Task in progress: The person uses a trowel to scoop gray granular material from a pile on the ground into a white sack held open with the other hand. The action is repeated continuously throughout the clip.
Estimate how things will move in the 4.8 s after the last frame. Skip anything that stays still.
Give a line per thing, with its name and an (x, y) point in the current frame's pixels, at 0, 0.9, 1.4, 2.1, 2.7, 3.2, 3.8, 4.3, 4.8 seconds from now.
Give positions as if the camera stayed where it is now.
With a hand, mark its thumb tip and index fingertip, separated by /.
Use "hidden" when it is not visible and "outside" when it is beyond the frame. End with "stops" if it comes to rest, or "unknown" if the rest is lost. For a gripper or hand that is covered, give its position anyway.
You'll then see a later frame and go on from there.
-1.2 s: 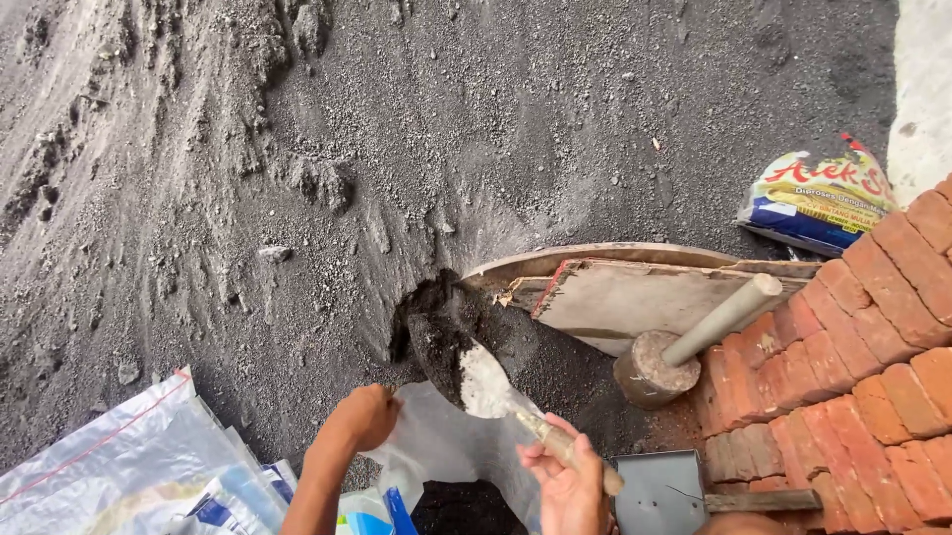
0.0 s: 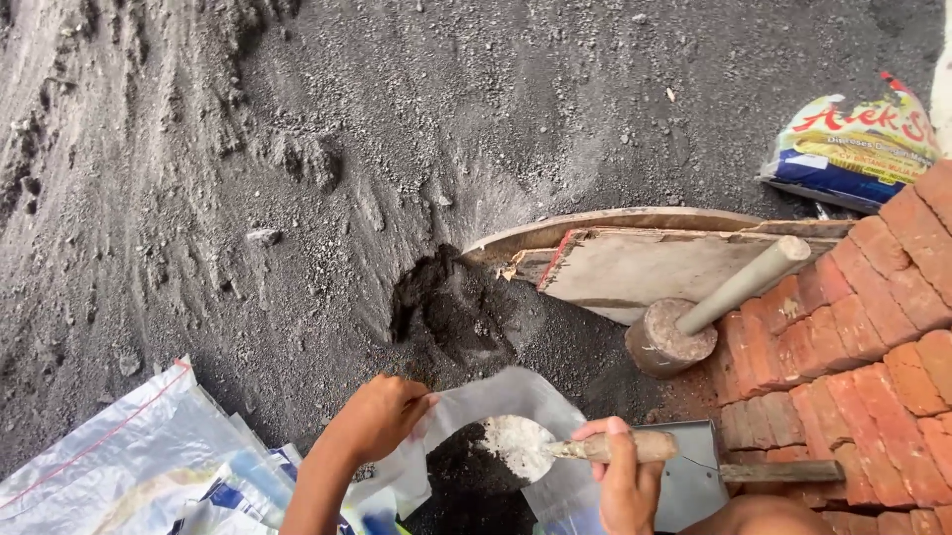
metal trowel with wooden handle: (559, 449) (600, 371) (545, 339) (515, 372) (530, 331) (492, 381) (523, 413) (544, 434) (563, 453)
white plastic sack with blue print: (473, 464) (441, 455) (456, 431) (451, 420) (456, 441) (443, 458) (452, 452) (465, 461) (474, 456)
left hand: (431, 396)/(407, 424) (380, 412)/(421, 389) (505, 405)/(450, 403) (421, 383)/(432, 385) (441, 409)/(431, 434) (419, 398)/(429, 428) (394, 393)/(409, 337) (402, 369)/(408, 361) (397, 388)/(407, 406)
right hand: (616, 428)/(577, 442) (700, 355)/(656, 358) (568, 346)/(562, 339) (526, 373)/(518, 366) (580, 354)/(559, 341) (560, 422)/(531, 398) (599, 443)/(567, 429) (634, 448)/(590, 444) (638, 430)/(594, 446)

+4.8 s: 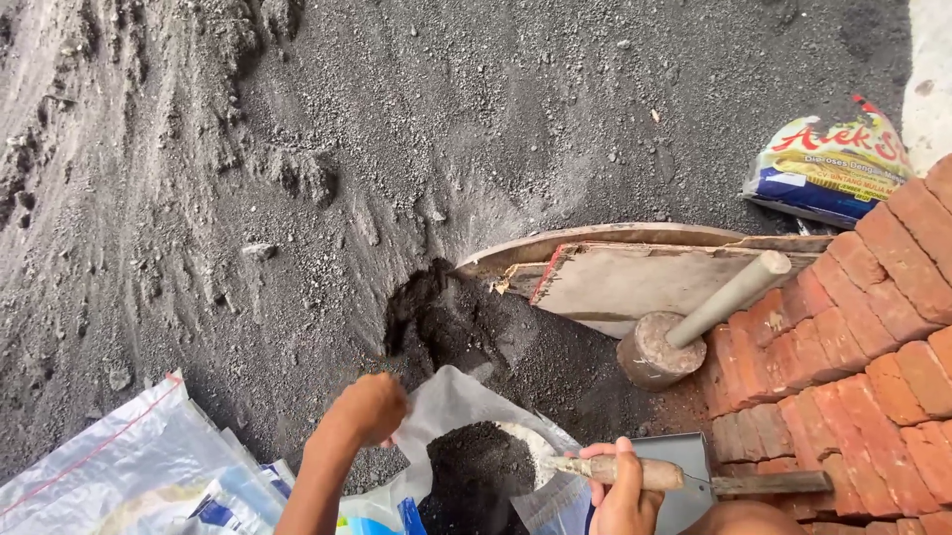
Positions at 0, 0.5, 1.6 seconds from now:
metal trowel with wooden handle: (556, 464) (548, 459) (580, 324)
left hand: (392, 399)/(402, 418) (433, 402)/(408, 379) (420, 448)/(413, 447)
right hand: (629, 441)/(586, 458) (611, 427)/(574, 449) (627, 335)/(604, 327)

